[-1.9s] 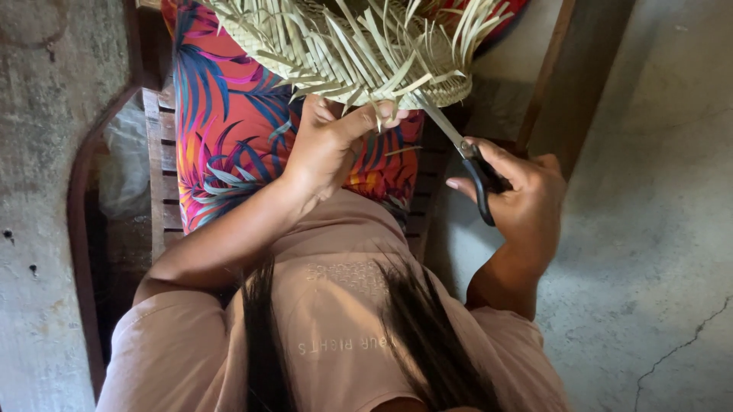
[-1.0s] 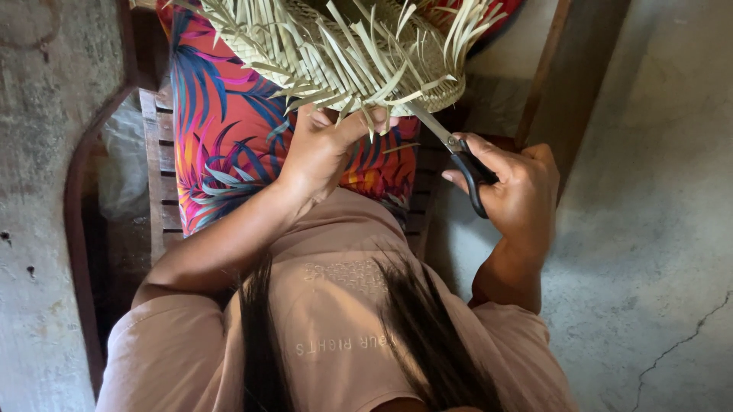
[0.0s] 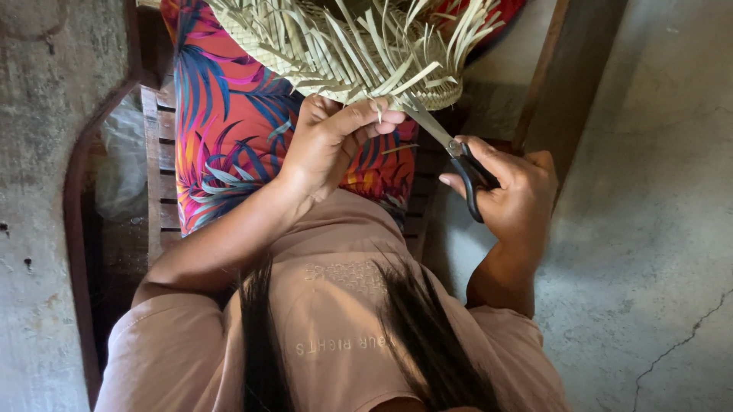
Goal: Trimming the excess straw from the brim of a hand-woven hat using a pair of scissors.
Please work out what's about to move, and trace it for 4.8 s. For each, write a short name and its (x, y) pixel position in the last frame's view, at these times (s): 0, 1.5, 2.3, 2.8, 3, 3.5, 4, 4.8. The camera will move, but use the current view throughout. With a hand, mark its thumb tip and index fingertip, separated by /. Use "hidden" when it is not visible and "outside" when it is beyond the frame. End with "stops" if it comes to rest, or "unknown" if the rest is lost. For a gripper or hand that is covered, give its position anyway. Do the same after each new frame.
black-handled scissors: (457, 151) (461, 147) (472, 147) (465, 147) (463, 147) (464, 146) (471, 155) (467, 155)
left hand: (383, 104)/(390, 110) (399, 106)/(396, 118) (386, 104)/(390, 117) (388, 106)/(389, 125) (388, 109)/(386, 129) (390, 112)/(381, 136) (396, 115)/(401, 123) (402, 120)/(404, 125)
right hand: (442, 176)/(460, 139) (446, 173)/(462, 140) (458, 173)/(477, 139) (448, 173)/(468, 140) (447, 174)/(464, 139) (442, 173)/(460, 141) (460, 181)/(476, 146) (453, 179)/(464, 145)

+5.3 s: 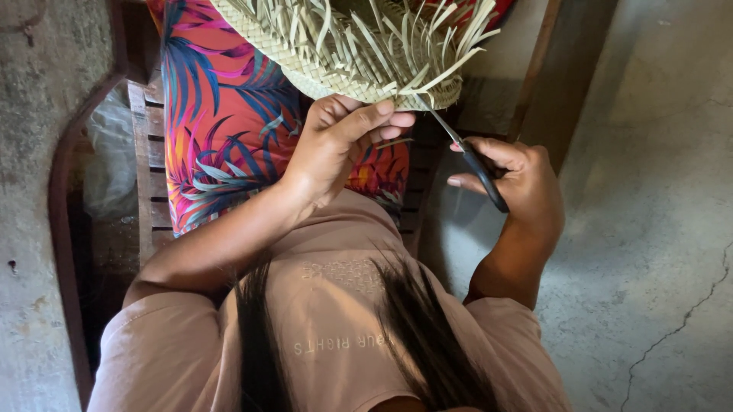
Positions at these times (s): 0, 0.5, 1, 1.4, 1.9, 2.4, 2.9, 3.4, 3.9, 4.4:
black-handled scissors: (464, 147) (469, 146) (473, 147) (470, 146) (474, 141) (470, 144) (470, 146) (475, 153) (477, 157) (466, 149)
left hand: (391, 105)/(397, 120) (392, 107)/(405, 120) (401, 112)/(405, 132) (397, 109)/(400, 129) (398, 115)/(373, 143) (393, 115)/(387, 145) (390, 109)/(404, 121) (390, 110)/(404, 123) (390, 109)/(403, 122) (389, 112)/(391, 136)
right hand: (438, 181)/(450, 146) (447, 180)/(457, 148) (456, 176)/(466, 143) (447, 179)/(456, 144) (458, 177)/(466, 133) (458, 174)/(471, 130) (454, 173)/(465, 132) (461, 177)/(470, 134) (462, 181)/(476, 143) (456, 180)/(460, 140)

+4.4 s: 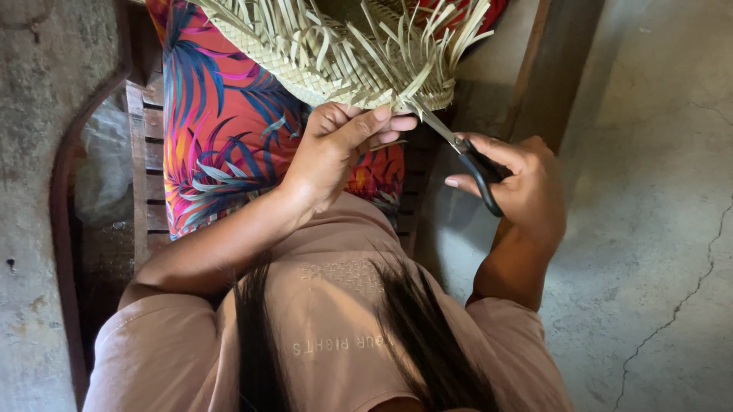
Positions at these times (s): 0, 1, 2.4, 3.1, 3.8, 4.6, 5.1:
black-handled scissors: (462, 148) (460, 136) stops
left hand: (387, 111)/(389, 135) (390, 109)/(400, 124) (393, 113)/(405, 120) (393, 114)/(405, 121) (386, 107)/(400, 111) (395, 106)/(399, 132) (399, 114)/(402, 131)
right hand: (452, 179)/(456, 139) (446, 170)/(445, 134) (437, 172)/(440, 131) (434, 172)/(437, 129) (442, 179)/(444, 133) (443, 165)/(452, 120) (444, 165)/(453, 124)

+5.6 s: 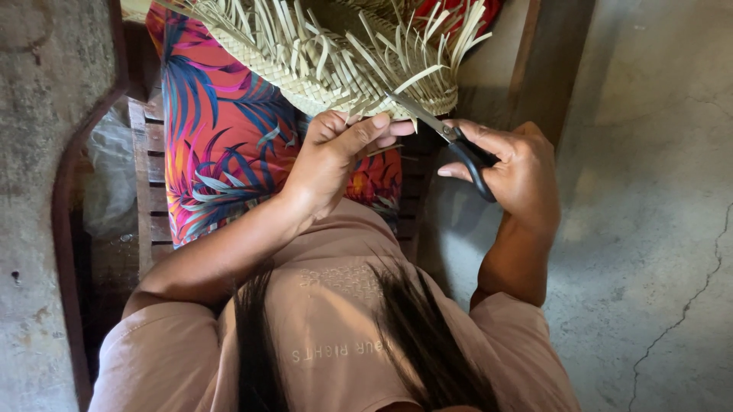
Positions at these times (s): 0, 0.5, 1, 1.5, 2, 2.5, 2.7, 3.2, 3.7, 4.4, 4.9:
woven straw hat: (338, 54) (336, 50) (336, 49) (344, 51) (346, 55) (344, 54) (343, 52) (343, 60) (348, 70) (350, 64) (337, 56)
black-handled scissors: (451, 136) (463, 138) (468, 141) (466, 144) (462, 144) (466, 129) (462, 139) (466, 153) (468, 151) (467, 142) (461, 134)
left hand: (390, 118)/(396, 134) (385, 112)/(395, 130) (381, 112)/(391, 126) (389, 116)/(399, 127) (392, 119)/(401, 130) (389, 118)/(400, 125) (386, 112)/(400, 121) (393, 120)/(404, 129) (405, 125)/(419, 137) (416, 114)/(422, 145) (401, 110)/(416, 131)
right hand: (440, 167)/(446, 122) (444, 179)/(454, 117) (455, 167)/(468, 121) (459, 171)/(471, 128) (449, 173)/(459, 129) (439, 167)/(456, 128) (434, 176)/(451, 128) (450, 182)/(468, 138) (462, 176)/(473, 143) (452, 170)/(459, 133) (448, 161)/(453, 126)

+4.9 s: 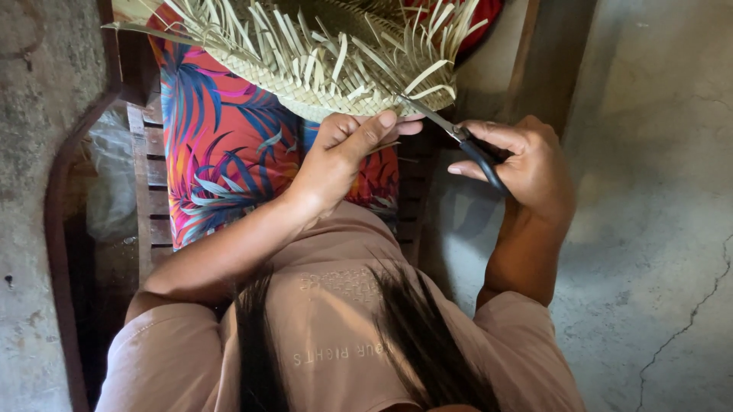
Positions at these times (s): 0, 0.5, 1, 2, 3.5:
left hand: (397, 112)/(413, 133) (393, 115)/(411, 135) (398, 113)/(416, 130) (398, 119)/(412, 141) (392, 125)/(374, 173)

